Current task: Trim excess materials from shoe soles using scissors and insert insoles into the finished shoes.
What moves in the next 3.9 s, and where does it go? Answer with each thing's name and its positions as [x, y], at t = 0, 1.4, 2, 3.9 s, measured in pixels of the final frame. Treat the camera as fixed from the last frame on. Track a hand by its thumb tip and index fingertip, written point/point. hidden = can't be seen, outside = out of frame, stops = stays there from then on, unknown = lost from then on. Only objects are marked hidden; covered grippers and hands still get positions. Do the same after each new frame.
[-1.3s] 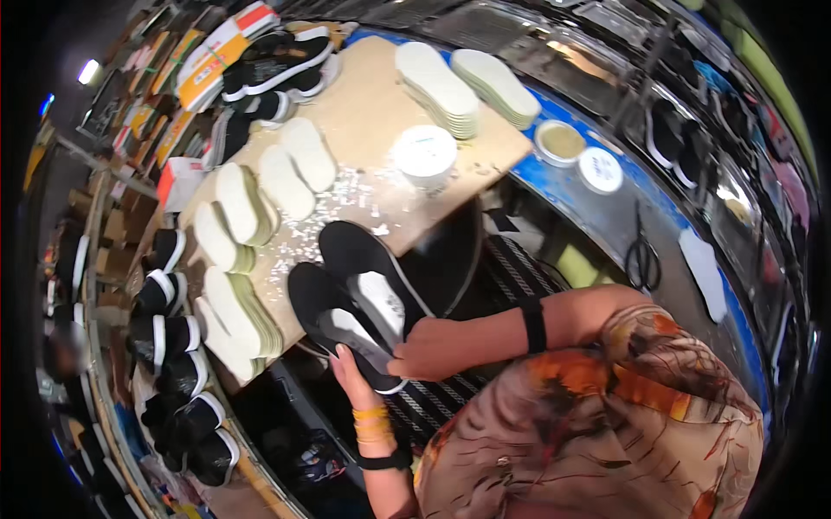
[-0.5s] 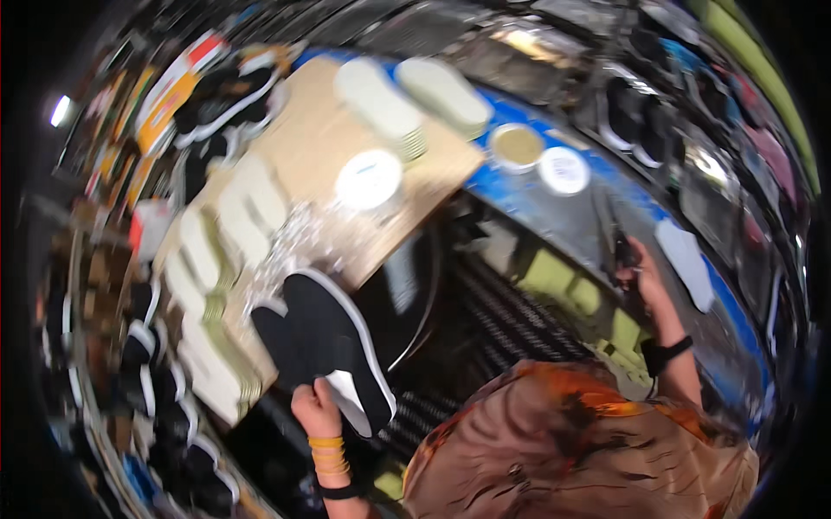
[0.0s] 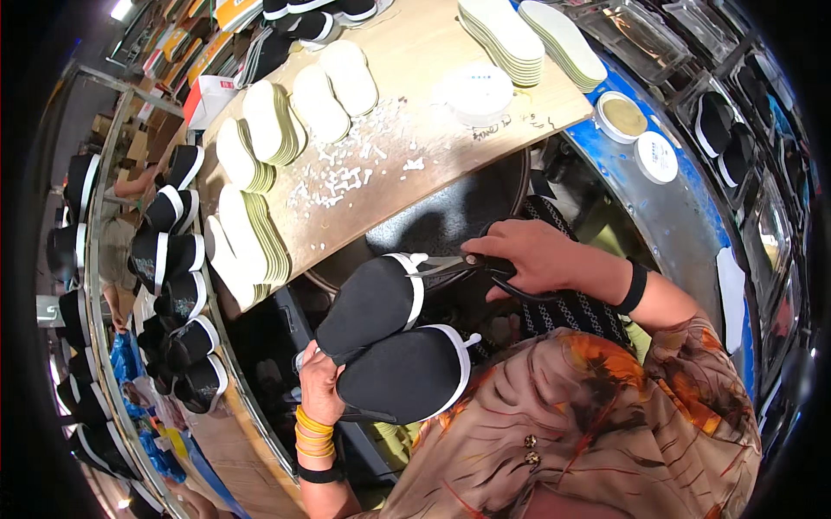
black-handled scissors: [478, 265] [437, 321] [433, 337] hidden
pair of black slip-on shoes: [387, 344] [318, 334] [329, 330] [263, 517]
pair of black slip-on shoes: [722, 138] [722, 138] [722, 138] [659, 82]
left hand: [348, 364]/[354, 344] [344, 360]/[350, 338] [368, 326]/[371, 305] [483, 243]/[481, 222]
right hand: [491, 299]/[469, 247] [460, 347]/[444, 306] [459, 358]/[444, 323] [697, 98]/[707, 63]

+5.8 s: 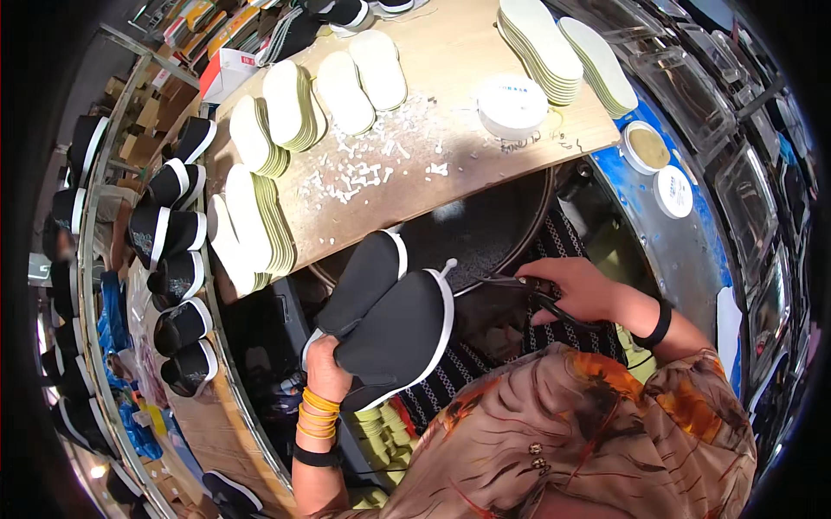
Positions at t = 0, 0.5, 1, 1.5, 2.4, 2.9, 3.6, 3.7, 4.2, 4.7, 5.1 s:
black-handled scissors: [519, 285] [504, 312] [456, 310] [463, 328] [695, 240] hidden hidden hidden hidden hidden hidden
pair of black slip-on shoes: [383, 322] [327, 322] [320, 321] [332, 323] outside hidden hidden hidden hidden hidden hidden
pair of black embroidered shoes: [186, 346] [186, 346] [186, 346] [186, 346] [186, 346] [186, 347] [201, 346] [209, 355] [186, 349] [148, 285] hidden
pair of black embroidered shoes: [179, 259] [179, 259] [179, 259] [179, 259] [179, 259] [179, 259] [179, 259] [175, 263] [157, 278] [139, 244] hidden
pair of black embroidered shoes: [161, 210] [161, 210] [161, 210] [161, 210] [161, 210] [161, 210] [161, 210] [170, 199] [137, 205] [134, 143] hidden
black shoe with white sole: [193, 138] [193, 138] [193, 138] [193, 138] [193, 138] [193, 138] [182, 157] [180, 160] [148, 189] [151, 166] [151, 166]
left hand: [353, 347]/[348, 342] [329, 342]/[337, 317] [332, 349]/[345, 320] [341, 327]/[360, 295] [255, 488]/[243, 481] [199, 330]/[191, 335] [227, 367]/[204, 373] [246, 367]/[216, 383] [207, 348]/[193, 365] [163, 292]/[163, 297] [181, 236]/[188, 234]
right hand: [528, 324]/[513, 274] [521, 343]/[509, 301] [472, 344]/[465, 304] [479, 355]/[457, 326] [697, 256]/[705, 238] [645, 154]/[599, 110] [210, 162]/[194, 133] [212, 172]/[191, 141] [163, 185]/[154, 162] [216, 169]/[212, 170] [359, 195]/[353, 194]

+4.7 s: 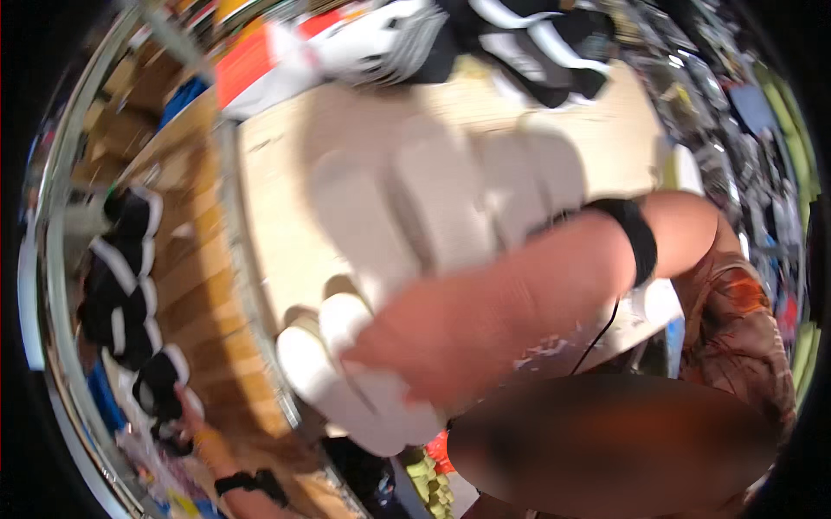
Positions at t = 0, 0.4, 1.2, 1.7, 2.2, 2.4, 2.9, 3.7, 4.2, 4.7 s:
stack of white and green insoles: hidden hidden hidden [616, 419] [619, 361] [581, 352] [565, 351] [650, 245] [605, 142] [614, 150]
stack of white and green insoles: hidden hidden hidden [623, 420] [614, 406] [589, 422] [573, 425] [552, 479] [563, 438] [601, 443]
left hand: [190, 407]/[182, 401] [360, 481]/[343, 458] [518, 380]/[498, 383] [523, 378]/[511, 372] [580, 441]/[575, 413] [567, 430]/[537, 408] [571, 414]/[551, 406] [492, 473]/[461, 441] [490, 451]/[495, 418] [542, 451]/[533, 431]
right hand: [406, 391]/[355, 357] [612, 440]/[584, 418] [625, 405]/[626, 403] [618, 449]/[618, 437] [656, 420]/[645, 393] [606, 417]/[610, 381] [579, 424]/[601, 392] [698, 362]/[689, 314] [635, 192]/[632, 183] [560, 457]/[561, 387]

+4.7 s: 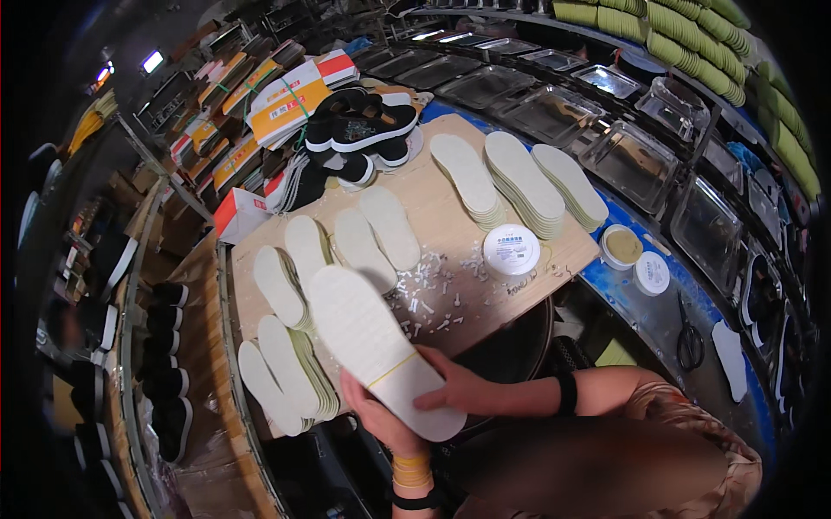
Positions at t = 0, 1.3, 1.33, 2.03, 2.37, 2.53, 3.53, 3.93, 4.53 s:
stack of white and green insoles: [383, 350] [428, 193] [430, 194] [435, 185] stops
stack of white and green insoles: hidden hidden hidden hidden hidden hidden hidden [804, 312] [473, 381]
stack of white and green insoles: hidden hidden hidden hidden hidden hidden hidden [791, 355] [439, 407]
left hand: [376, 395]/[360, 372] [457, 409]/[442, 396] [456, 410]/[441, 396] [468, 402]/[456, 397] [548, 364]/[535, 356] [568, 355]/[554, 347] [516, 367]/[507, 357] [594, 349]/[601, 315] [461, 443]/[436, 422]
right hand: [411, 412]/[409, 350] [439, 208]/[444, 210] [441, 209]/[447, 212] [731, 270]/[723, 239] unknown

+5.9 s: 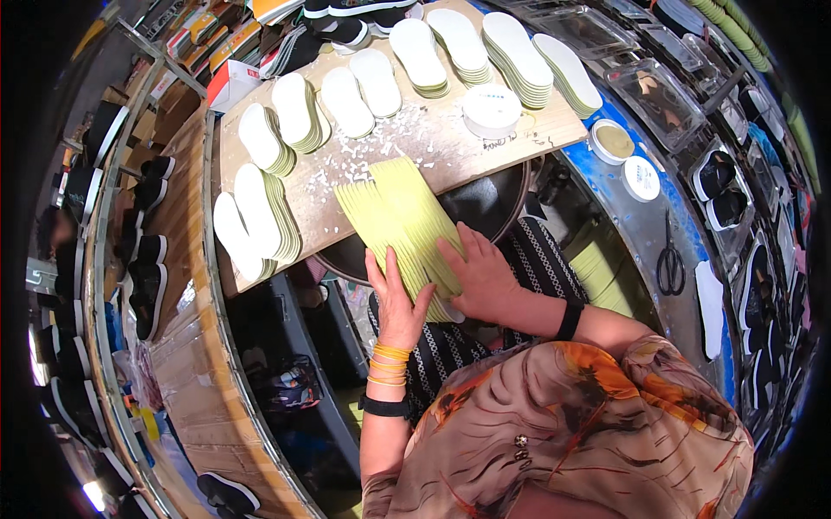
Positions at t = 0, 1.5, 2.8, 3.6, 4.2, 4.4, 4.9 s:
pair of black shoes with tan side tabs: [718, 189] [718, 189] [718, 189] [718, 189] [692, 132] [686, 127] [475, 177]
stack of white and green insoles: [419, 227] [373, 76] stops
stack of white and green insoles: [384, 249] [280, 256] [358, 289] [330, 89] stops
left hand: [429, 289]/[387, 248] [295, 296]/[267, 283] [258, 344]/[261, 291] [405, 264]/[400, 256] [394, 255]/[381, 257] [387, 256]/[378, 256] [409, 246]/[400, 223]
right hand: [450, 291]/[442, 238] [391, 86]/[386, 93] [446, 289]/[412, 282] [341, 111]/[342, 110] [675, 132]/[685, 122] [678, 130]/[679, 131] [521, 276]/[542, 275]

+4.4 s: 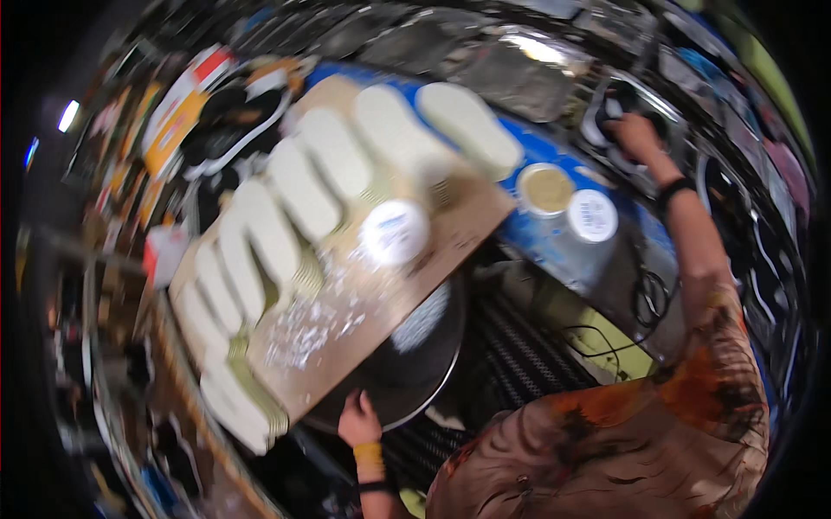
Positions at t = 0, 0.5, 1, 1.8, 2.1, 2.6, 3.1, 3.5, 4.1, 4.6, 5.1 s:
black-handled scissors: [648, 288] [648, 288] [648, 288] [618, 299] [393, 419] [400, 426] [488, 336] [640, 268] hidden hidden hidden
pair of black shoes with tan side tabs: [623, 119] [375, 434] [364, 397] [344, 459] [354, 468] [377, 459] [359, 444] [348, 422] [355, 387] [359, 377] [359, 377]
left hand: [364, 394]/[357, 392] [367, 427]/[354, 400] [320, 434]/[324, 429] [362, 476]/[358, 460] [380, 486]/[378, 471] [394, 472]/[393, 459] [392, 453]/[392, 441] [390, 434]/[390, 425] [353, 431]/[345, 417] [277, 430]/[253, 419] [233, 447]/[230, 442]
right hand: [615, 128]/[617, 126] [473, 428]/[491, 424] [517, 356]/[508, 332] [609, 320]/[599, 278] [404, 435]/[387, 399] [405, 446]/[390, 408] [485, 350]/[484, 320] [643, 270]/[651, 250] [405, 386]/[396, 360] [273, 423]/[266, 414] [243, 408]/[242, 405]

